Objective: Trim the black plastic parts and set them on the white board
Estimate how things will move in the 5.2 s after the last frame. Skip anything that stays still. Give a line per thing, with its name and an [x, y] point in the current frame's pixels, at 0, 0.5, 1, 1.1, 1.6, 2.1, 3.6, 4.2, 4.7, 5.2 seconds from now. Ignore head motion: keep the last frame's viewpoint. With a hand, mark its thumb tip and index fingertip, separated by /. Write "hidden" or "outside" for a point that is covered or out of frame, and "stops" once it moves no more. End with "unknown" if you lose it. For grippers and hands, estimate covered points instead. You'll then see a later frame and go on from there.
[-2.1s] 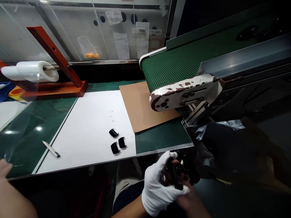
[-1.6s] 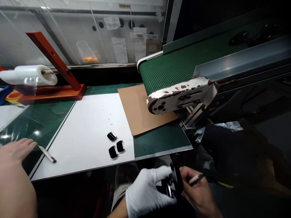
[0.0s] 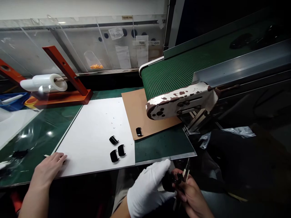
glossy black plastic part: [168, 181] [160, 179] [161, 207] [163, 212] [163, 178] [154, 172] [159, 198] [160, 194] [162, 189] [163, 186]
black plastic sprue: [179, 179] [170, 176] [172, 199] [172, 201] [172, 180] [221, 161] hidden hidden hidden hidden
slim white-handled trimming knife: [182, 180] [185, 183] [178, 200] [177, 200] [208, 185] [229, 175] hidden hidden [215, 195] hidden
left hand: [174, 192]/[170, 162] [162, 183]/[163, 162] outside/[165, 184] outside/[166, 187] [158, 180]/[164, 172] [165, 182]/[157, 151] outside/[161, 159] [174, 214]/[161, 159] [137, 158]/[134, 151] [123, 147]/[118, 146]
right hand: [173, 173]/[171, 175] [168, 175]/[167, 173] [173, 193]/[170, 201] [174, 192]/[170, 199] [170, 180]/[167, 178] [225, 154]/[219, 155] outside/[166, 185] outside/[171, 189] outside/[171, 189] outside/[172, 190]

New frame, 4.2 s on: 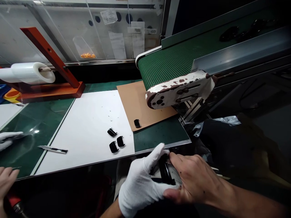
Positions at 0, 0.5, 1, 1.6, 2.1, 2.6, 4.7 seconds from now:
glossy black plastic part: [137, 124] [137, 124] [137, 124] [137, 124] [137, 124] [137, 124] [141, 136]
glossy black plastic part: [165, 169] [164, 168] [164, 166] [162, 164] [155, 165] [155, 162] [106, 134]
slim white-handled trimming knife: hidden [211, 168] hidden hidden hidden [177, 182] [172, 163]
left hand: [175, 187]/[162, 142] [139, 145]/[135, 139] [123, 137]/[118, 135] [173, 182]/[157, 142] [166, 189]/[149, 141] [167, 178]/[148, 140] [149, 145]/[139, 120]
right hand: [164, 197]/[171, 169] [163, 195]/[171, 169] [165, 191]/[172, 169] [170, 194]/[173, 167] [181, 160]/[176, 162] [181, 154]/[169, 159] [170, 162]/[165, 161]

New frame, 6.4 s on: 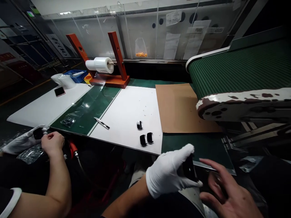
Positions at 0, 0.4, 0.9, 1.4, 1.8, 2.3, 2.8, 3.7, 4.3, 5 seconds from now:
glossy black plastic part: [189, 168] [210, 176] [220, 181] [205, 174] [203, 170] [201, 168] [194, 160] [213, 173] [206, 171] [200, 168]
slim white-handled trimming knife: hidden hidden hidden hidden [258, 198] hidden hidden hidden hidden [251, 197]
left hand: [201, 189]/[193, 145] [215, 211]/[201, 148] [218, 212]/[209, 150] [208, 196]/[194, 148] [206, 191]/[192, 147] [208, 186]/[190, 144] [197, 181]/[185, 139] [207, 198]/[201, 148] [204, 191]/[193, 148] [202, 186]/[188, 147]

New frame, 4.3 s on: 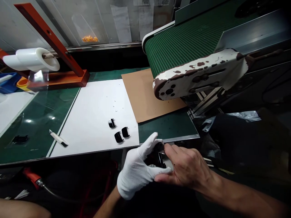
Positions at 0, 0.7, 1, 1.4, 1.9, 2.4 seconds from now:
glossy black plastic part: [157, 157] [155, 154] [157, 154] [165, 159] [166, 164] [167, 170]
left hand: [169, 170]/[156, 133] [167, 166]/[153, 134] [170, 168]/[154, 132] [177, 188]/[162, 134] [179, 189]/[163, 136] [175, 191]/[170, 139]
right hand: [155, 181]/[167, 155] [154, 176]/[166, 158] [155, 178]/[168, 162] [159, 193]/[173, 167] [162, 197]/[173, 162] [164, 201]/[171, 162]

